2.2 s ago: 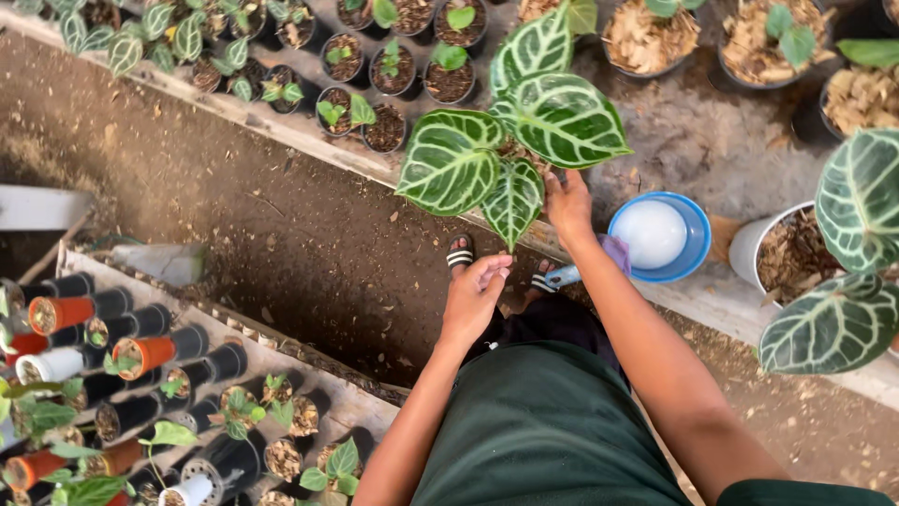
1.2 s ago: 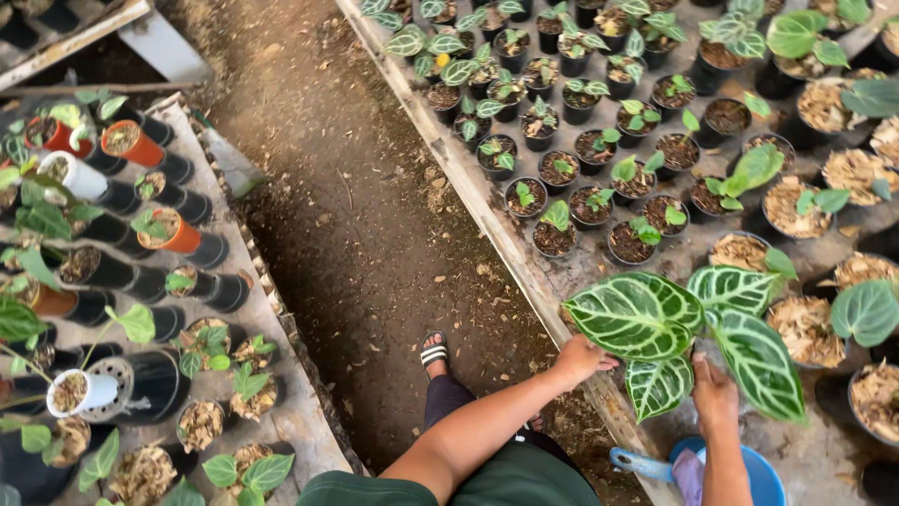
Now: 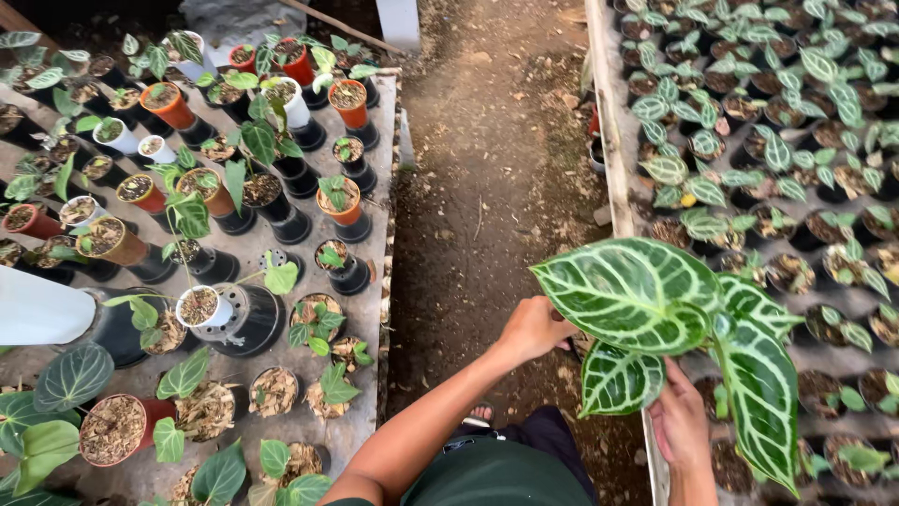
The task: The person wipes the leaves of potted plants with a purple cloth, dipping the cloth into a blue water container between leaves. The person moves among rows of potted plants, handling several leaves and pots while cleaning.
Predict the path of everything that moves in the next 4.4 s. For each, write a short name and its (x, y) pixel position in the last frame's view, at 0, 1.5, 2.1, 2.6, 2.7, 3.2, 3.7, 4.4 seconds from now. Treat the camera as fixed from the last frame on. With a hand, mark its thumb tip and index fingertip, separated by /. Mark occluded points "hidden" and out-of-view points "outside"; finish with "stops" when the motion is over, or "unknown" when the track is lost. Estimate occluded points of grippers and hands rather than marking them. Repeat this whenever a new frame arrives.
potted anthurium with long dark veined leaves: (649, 344) outside outside outside outside outside outside outside
left hand: (577, 324)/(575, 313) outside outside outside outside outside outside outside
right hand: (655, 378)/(659, 351) outside outside outside outside outside outside outside

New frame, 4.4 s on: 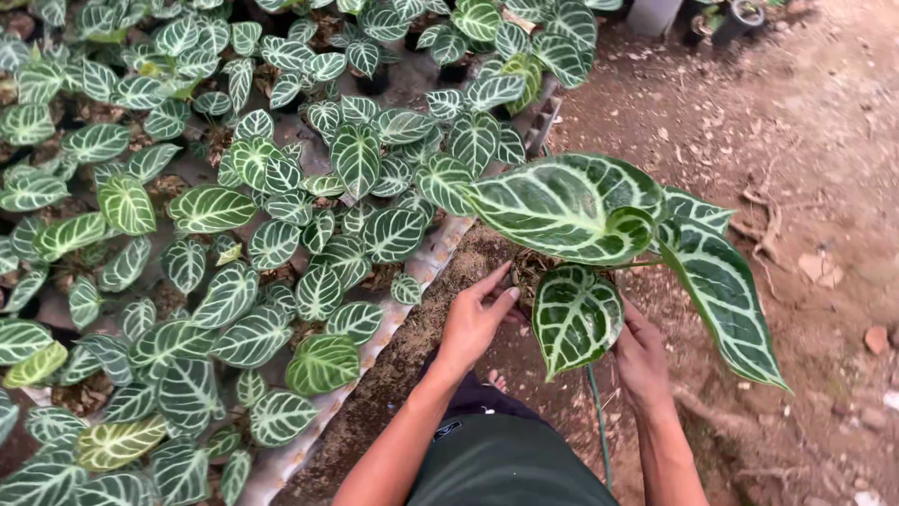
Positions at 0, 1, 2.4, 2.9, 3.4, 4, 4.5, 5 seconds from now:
potted anthurium with long dark veined leaves: (579, 274) outside (406, 86) (412, 95) (404, 63) stops
potted anthurium with a big light green leaf: (508, 87) (508, 87) (508, 87) (508, 87) (508, 87) (467, 99) (464, 48) outside
left hand: (515, 296)/(510, 265) (480, 48)/(468, 36) (406, 97)/(390, 91) (398, 106)/(385, 113) (423, 29)/(420, 30) outside/(466, 0) outside outside
right hand: (610, 317)/(602, 291) (554, 44)/(541, 34) (429, 100)/(424, 98) (435, 106)/(430, 105) (465, 62)/(465, 63) (471, 61)/(472, 62) outside/(487, 3) outside

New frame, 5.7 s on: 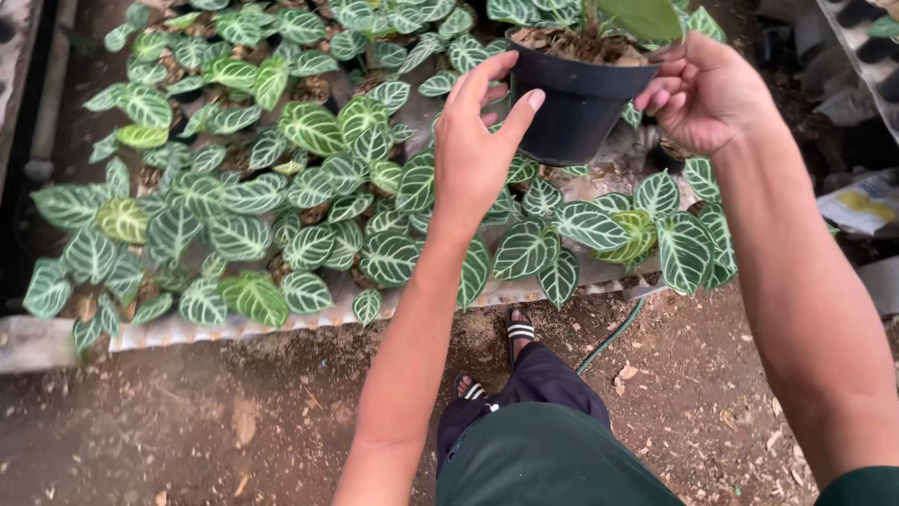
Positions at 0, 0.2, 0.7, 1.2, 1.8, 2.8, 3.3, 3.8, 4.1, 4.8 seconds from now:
potted anthurium with a big light green leaf: (579, 84) (521, 92) (384, 89) (285, 130) (140, 304) outside outside outside outside outside
left hand: (535, 96)/(512, 52) (475, 117)/(446, 66) (336, 146)/(287, 96) (248, 193)/(195, 162) (179, 376)/(150, 356) outside outside outside outside outside
right hand: (672, 51)/(657, 64) (630, 30)/(619, 44) outside/(493, 15) (347, 11)/(374, 34) (212, 221)/(205, 222) (71, 438)/(64, 416) (63, 413)/(61, 411) outside outside outside

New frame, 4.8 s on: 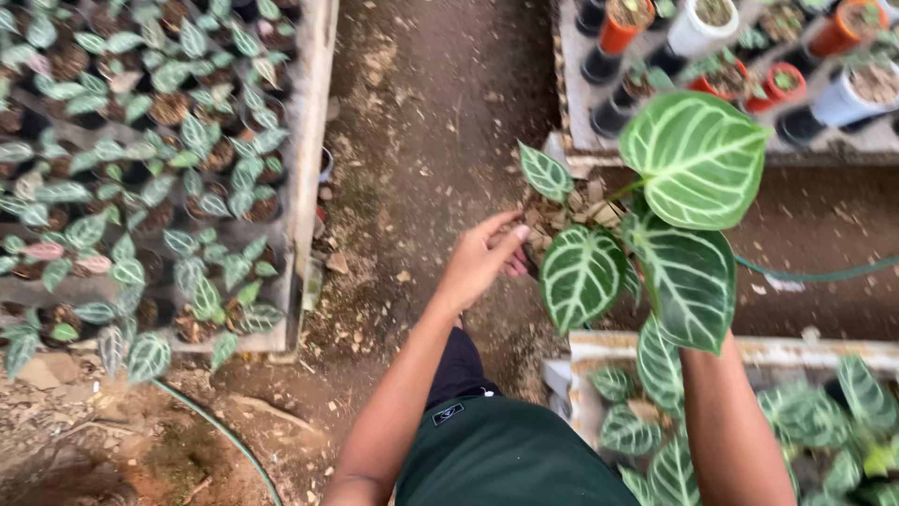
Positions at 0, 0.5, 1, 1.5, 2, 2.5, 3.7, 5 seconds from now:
potted anthurium with a big light green leaf: (597, 232) outside outside outside outside outside outside outside
left hand: (521, 232)/(522, 213) (498, 13)/(493, 10) outside outside outside outside outside outside
right hand: (675, 223)/(661, 215) outside outside outside outside outside outside outside

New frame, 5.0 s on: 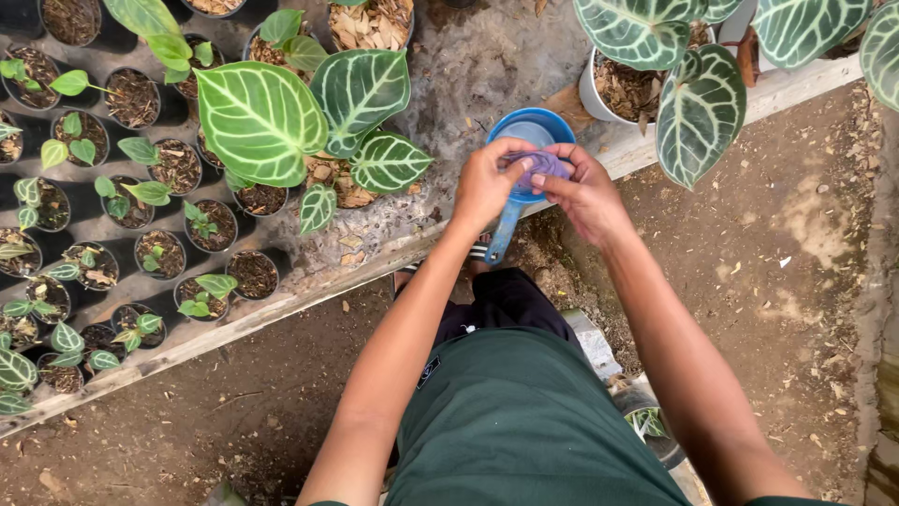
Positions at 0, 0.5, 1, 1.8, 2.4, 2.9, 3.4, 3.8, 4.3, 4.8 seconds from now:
purple cloth: (538, 169) (551, 161) (536, 195) (558, 195) (539, 145) (519, 150) (536, 164) (505, 189) (363, 192) (356, 181)
left hand: (531, 163)/(533, 148) (536, 172)/(531, 154) (526, 208)/(518, 181) (523, 192)/(526, 192) (511, 229)/(504, 213) (504, 213)/(501, 203) (450, 222)/(451, 183) (359, 232)/(359, 210) (332, 208)/(329, 184) (342, 211)/(340, 183)
right hand: (540, 176)/(540, 158) (578, 176)/(584, 141) (544, 189)/(535, 176) (543, 206)/(547, 184) (534, 155)/(536, 139) (529, 167)/(523, 156) (519, 171)/(529, 154) (480, 202)/(484, 185) (322, 206)/(325, 195) (319, 185)/(327, 185)

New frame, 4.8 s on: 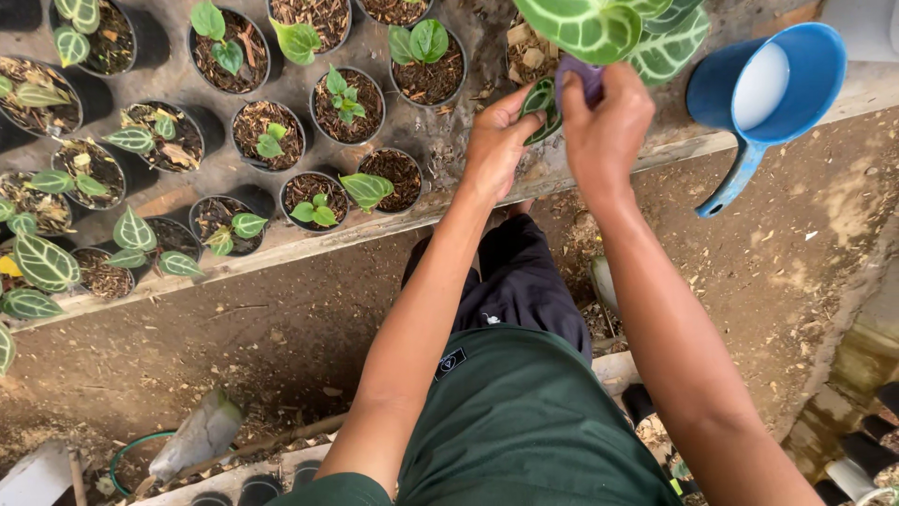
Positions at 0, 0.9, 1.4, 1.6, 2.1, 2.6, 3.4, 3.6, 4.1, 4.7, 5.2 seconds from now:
purple cloth: (577, 79) (597, 99) (578, 120) (577, 121) (580, 116) (578, 117) (573, 117) stops
left hand: (543, 118)/(545, 78) (541, 113)/(537, 78) (546, 91)/(550, 78) (546, 87)/(551, 78) (542, 91)/(543, 85) (537, 96)/(541, 87) (531, 91)/(534, 77) stops
right hand: (574, 75)/(583, 78) (583, 99)/(584, 99) (569, 126)/(571, 123) (569, 125)/(573, 112) (576, 121)/(580, 106) (572, 124)/(576, 109) (568, 122)/(573, 108) stops

